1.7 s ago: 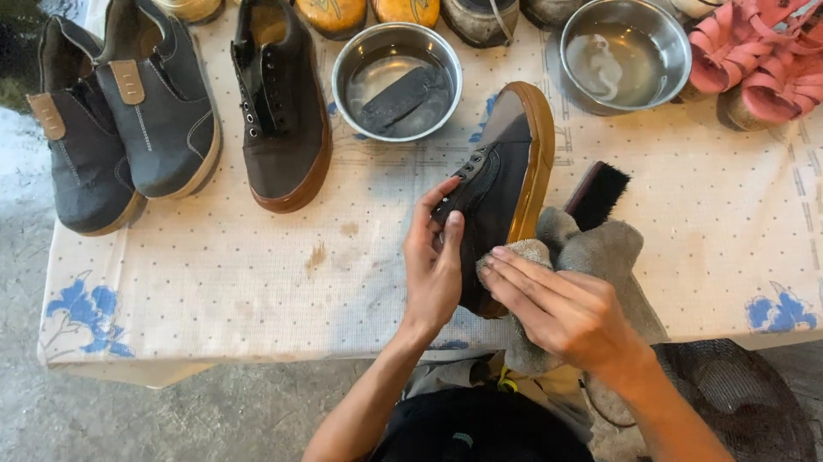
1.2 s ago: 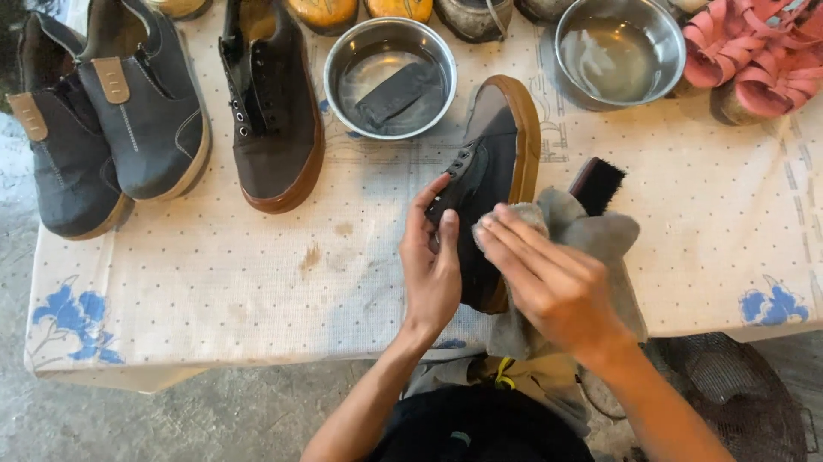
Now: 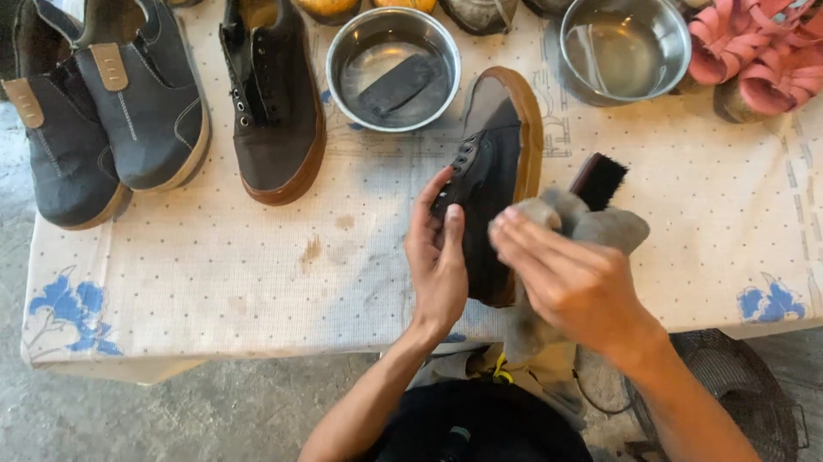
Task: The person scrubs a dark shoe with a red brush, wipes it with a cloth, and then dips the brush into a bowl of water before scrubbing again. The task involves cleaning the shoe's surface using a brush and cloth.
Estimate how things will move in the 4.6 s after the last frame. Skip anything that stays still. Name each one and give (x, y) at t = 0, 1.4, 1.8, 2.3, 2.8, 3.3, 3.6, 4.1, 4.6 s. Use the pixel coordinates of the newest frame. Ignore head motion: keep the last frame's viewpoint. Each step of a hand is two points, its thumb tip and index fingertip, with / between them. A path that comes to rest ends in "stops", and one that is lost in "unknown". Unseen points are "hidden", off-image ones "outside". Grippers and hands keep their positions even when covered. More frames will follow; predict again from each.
dark laceless sneaker with gum sole: (492, 182) (495, 181) (500, 194) (498, 191) (497, 196) (502, 198) (500, 192) (503, 187) (512, 187)
grey cloth: (566, 244) (572, 271) (578, 223) (563, 219) (554, 212) (572, 191) (575, 203) (584, 242) (615, 279)
left hand: (453, 207)/(447, 170) (451, 207)/(441, 164) (485, 181)/(466, 127) (471, 181)/(459, 132) (469, 181)/(446, 134) (471, 182)/(448, 133) (465, 183)/(442, 134) (463, 180)/(440, 128) (473, 184)/(459, 134)
right hand: (521, 247)/(490, 234) (524, 273)/(500, 270) (530, 120)/(513, 116) (508, 134)/(485, 116) (536, 150)/(494, 124) (527, 176)/(493, 152) (513, 200)/(485, 179) (523, 252)/(483, 234) (531, 289)/(507, 280)

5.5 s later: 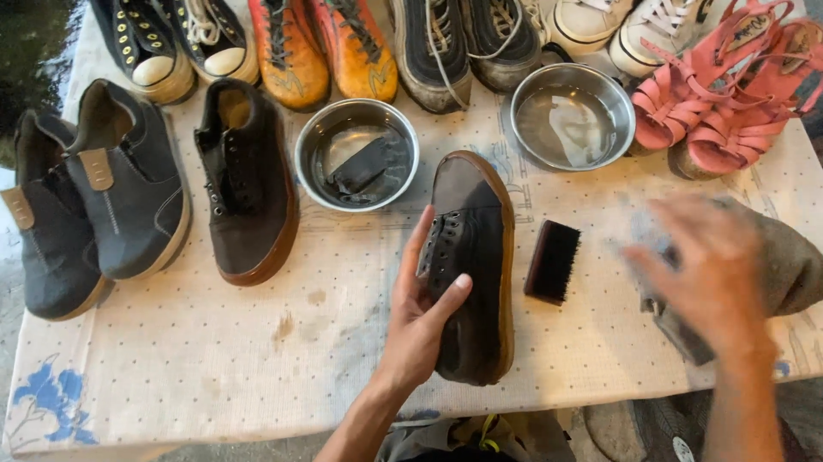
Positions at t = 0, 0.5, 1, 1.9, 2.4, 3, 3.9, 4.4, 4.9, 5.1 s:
dark laceless sneaker with gum sole: (471, 266) (472, 252) (472, 260) (459, 273) (460, 278) (461, 273) (462, 274) (465, 263) stops
grey cloth: (748, 269) (557, 232) stops
red brush with black bristles: (553, 262) (576, 245) (529, 106) (319, 140) (317, 147) (325, 142) (340, 147) (336, 140) stops
left hand: (463, 276)/(429, 209) (486, 294)/(455, 209) (519, 316)/(479, 203) (498, 313)/(517, 235) (498, 313)/(517, 240) (499, 307)/(512, 224) (496, 308)/(508, 223) stops
right hand: (628, 254)/(650, 202) (554, 296)/(584, 196) (515, 179)/(532, 34) (319, 170)/(363, 124) (316, 178)/(325, 72) (386, 134)/(359, 132) (408, 147)/(358, 137) unknown

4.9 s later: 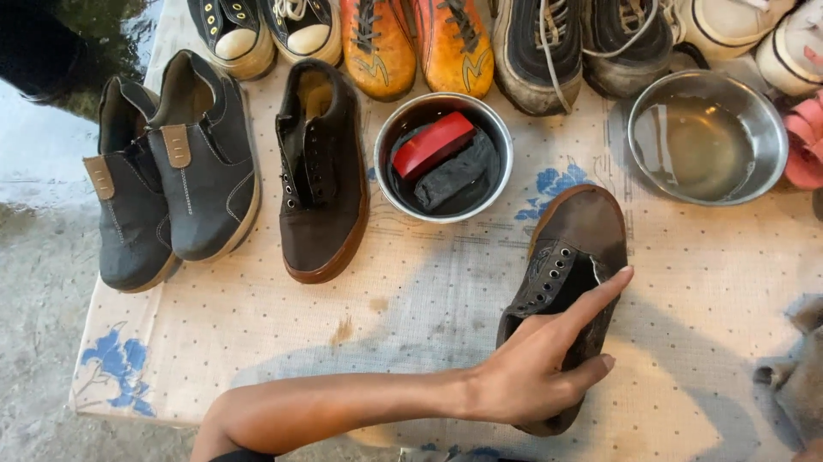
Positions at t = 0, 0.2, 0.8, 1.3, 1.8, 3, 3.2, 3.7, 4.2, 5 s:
dark laceless sneaker with gum sole: (566, 302) (567, 303) (558, 304) (557, 303) (555, 308) (561, 296) (555, 289) (544, 281) (527, 276) (519, 278)
red brush with black bristles: (432, 145) (432, 145) (422, 148) (418, 148) (424, 137) (453, 99) (455, 100) (460, 89) (448, 99) (450, 106)
left hand: (605, 363)/(626, 266) (607, 363)/(631, 265) (599, 363)/(626, 269) (599, 360)/(621, 271) (592, 362)/(620, 274) (571, 331)/(602, 245) (560, 315)/(613, 254) (524, 296)/(562, 246) (506, 273)/(524, 228) (504, 276)/(524, 231)
right hand: (785, 390)/(780, 399) (692, 325)/(681, 329) (438, 159)/(423, 125) (447, 156)/(432, 123) (455, 152)/(432, 110) (474, 116)/(448, 70) (476, 121)/(450, 69) (477, 118)/(459, 59) (469, 118)/(445, 70) (471, 126)/(444, 83)

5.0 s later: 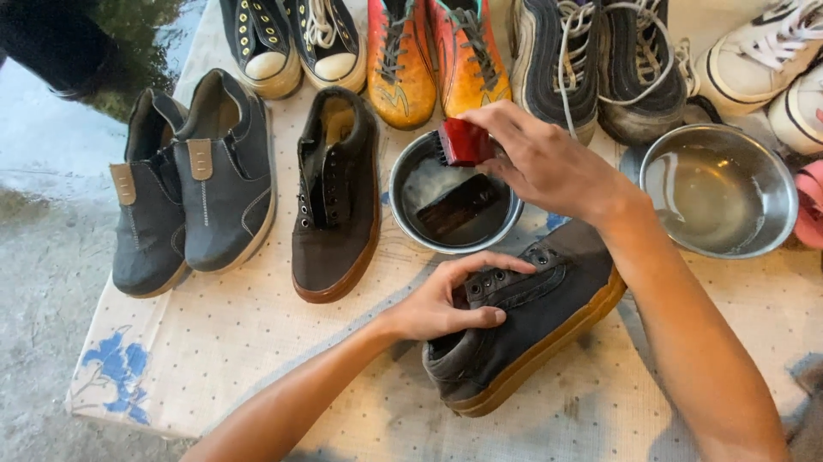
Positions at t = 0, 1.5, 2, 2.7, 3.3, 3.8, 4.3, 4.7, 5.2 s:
red brush with black bristles: (464, 142) (464, 140) (463, 141) (458, 138) (444, 153) (450, 143) (443, 170) (446, 138) (456, 159)
right hand: (483, 163)/(460, 121) (468, 166)/(458, 122) (471, 163)/(462, 125) (469, 160)/(452, 124) (467, 170)/(453, 131) (484, 152)/(442, 113) (470, 177)/(437, 148) (470, 143)/(448, 115) (475, 172)/(443, 127)

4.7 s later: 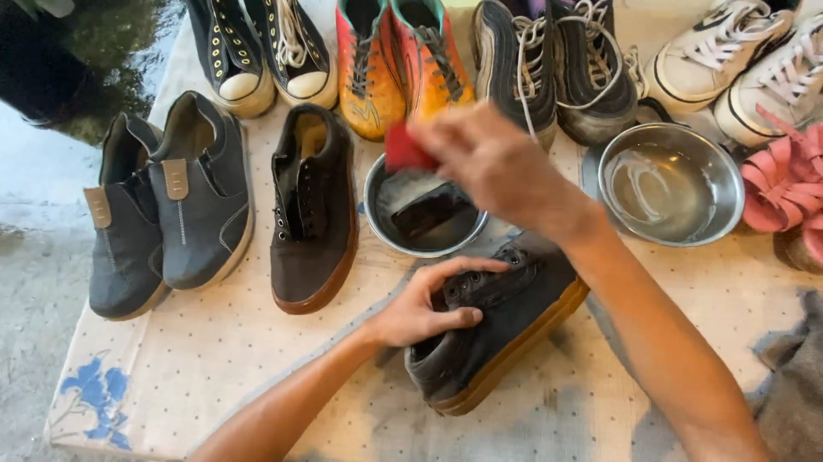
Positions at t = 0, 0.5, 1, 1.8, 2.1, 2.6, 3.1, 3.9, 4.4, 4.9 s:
red brush with black bristles: (411, 146) (424, 165) (419, 171) (423, 150) (415, 159) (422, 165) (419, 170) (427, 148) (420, 170) (442, 113)
right hand: (435, 150)/(411, 124) (443, 177)/(409, 136) (440, 183)/(408, 150) (440, 176)/(414, 128) (440, 181)/(411, 136) (446, 173)/(414, 133) (446, 178)/(410, 140) (447, 172)/(424, 123) (442, 185)/(407, 139) (449, 144)/(459, 76)

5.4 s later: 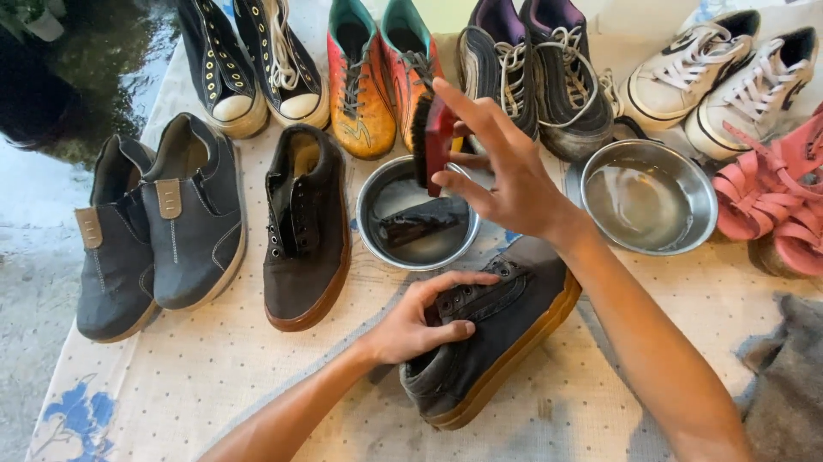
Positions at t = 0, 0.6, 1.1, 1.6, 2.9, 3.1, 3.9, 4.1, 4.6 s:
red brush with black bristles: (432, 141) (441, 147) (445, 146) (612, 100) (653, 177) (674, 164) (685, 161) (700, 150) (748, 123)
left hand: (475, 323)/(495, 278) (471, 320)/(491, 276) (471, 322)/(492, 275) (462, 353)/(489, 275) (464, 354)/(489, 274) (465, 359)/(488, 271) (466, 366)/(491, 275) stops
right hand: (432, 177)/(440, 99) (442, 163)/(442, 91) (441, 214)/(448, 98) (576, 151)/(635, 52) (614, 192)/(676, 169) (645, 169)/(685, 169) (677, 160)/(694, 158) (676, 156)/(713, 140) (702, 136)/(783, 83)

